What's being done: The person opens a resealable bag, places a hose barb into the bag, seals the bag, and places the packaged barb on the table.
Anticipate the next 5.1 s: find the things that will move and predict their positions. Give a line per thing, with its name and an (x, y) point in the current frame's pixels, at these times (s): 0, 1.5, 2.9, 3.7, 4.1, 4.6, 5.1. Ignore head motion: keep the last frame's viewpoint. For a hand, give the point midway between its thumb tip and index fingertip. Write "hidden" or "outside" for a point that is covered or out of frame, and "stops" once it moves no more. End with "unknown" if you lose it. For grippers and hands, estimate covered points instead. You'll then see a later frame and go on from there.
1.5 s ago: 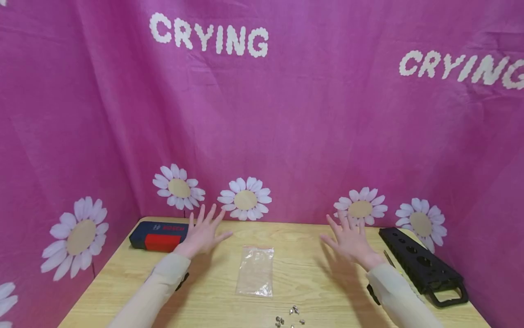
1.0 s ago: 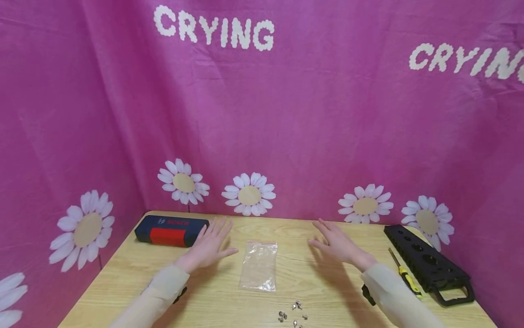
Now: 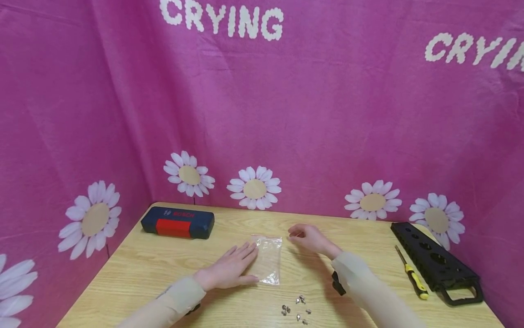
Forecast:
clear resealable plastic bag: (265, 260) (263, 260) (265, 265) (262, 265) (264, 266) (264, 270) (262, 271)
left hand: (262, 259) (262, 263) (261, 263) (260, 256) (267, 254) (275, 258) (272, 257)
right hand: (291, 233) (281, 244) (282, 255) (280, 259) (280, 258) (276, 258) (275, 259)

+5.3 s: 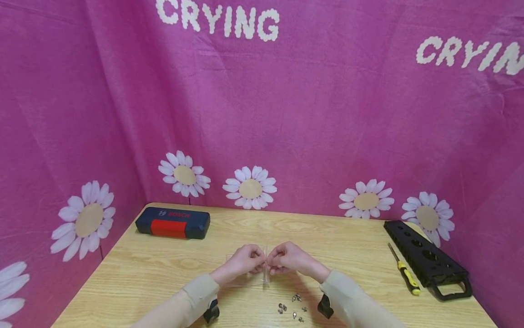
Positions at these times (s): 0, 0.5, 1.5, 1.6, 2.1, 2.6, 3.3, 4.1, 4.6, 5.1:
left hand: (268, 256) (271, 255) (270, 259) (269, 258) (269, 258) (266, 258) (255, 254) (265, 249) (266, 257) (269, 255)

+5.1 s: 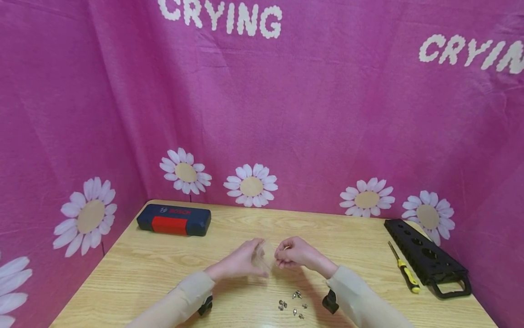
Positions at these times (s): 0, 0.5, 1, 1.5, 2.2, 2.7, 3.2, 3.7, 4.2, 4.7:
small metal hose barb: (297, 292) (297, 292) (297, 292) (297, 292) (297, 292) (297, 293) (297, 289) (295, 269) (284, 256) (272, 251)
left hand: (270, 252) (268, 257) (268, 262) (267, 265) (267, 265) (268, 267) (268, 266) (270, 259) stops
right hand: (278, 253) (277, 255) (279, 257) (296, 266) (299, 285) (298, 286) (300, 283) (298, 266) (287, 253) (277, 248)

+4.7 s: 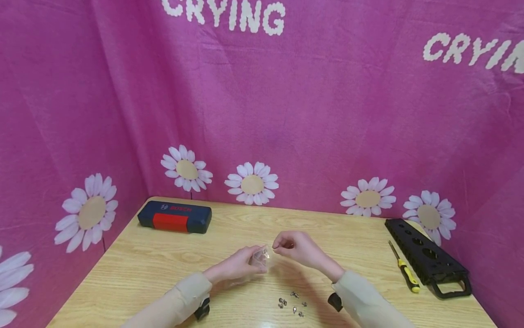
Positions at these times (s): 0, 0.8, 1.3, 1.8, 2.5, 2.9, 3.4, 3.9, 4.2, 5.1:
small metal hose barb: (296, 295) (296, 295) (296, 295) (296, 295) (296, 295) (296, 294) (294, 272) (281, 255) (268, 253) hidden
right hand: (278, 247) (275, 245) (291, 260) (300, 283) (298, 290) (300, 287) (296, 268) (285, 252) (274, 250) (292, 258)

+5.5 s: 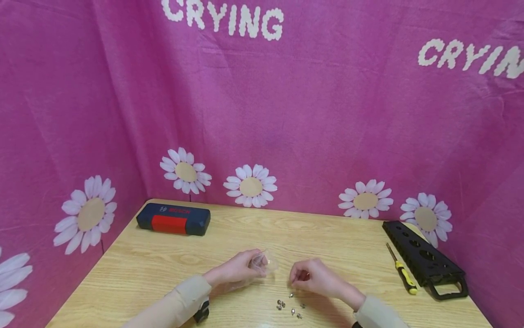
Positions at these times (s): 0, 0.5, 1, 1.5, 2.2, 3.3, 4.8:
small metal hose barb: (291, 295) (291, 295) (288, 286) (285, 263) (264, 255) hidden hidden
small metal hose barb: (303, 305) (303, 305) (303, 305) (303, 305) (303, 305) (303, 305) (294, 273)
right hand: (294, 279) (292, 289) (292, 281) (289, 258) (268, 252) (298, 285) (297, 269)

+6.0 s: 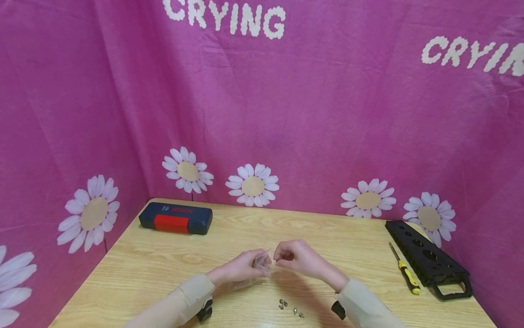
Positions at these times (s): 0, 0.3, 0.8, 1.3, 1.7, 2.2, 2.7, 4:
small metal hose barb: (301, 314) (301, 314) (301, 314) (301, 314) (300, 314) (297, 299) (290, 267) hidden
right hand: (279, 258) (286, 266) (296, 280) (302, 301) (301, 309) (300, 293) (293, 263) (278, 252)

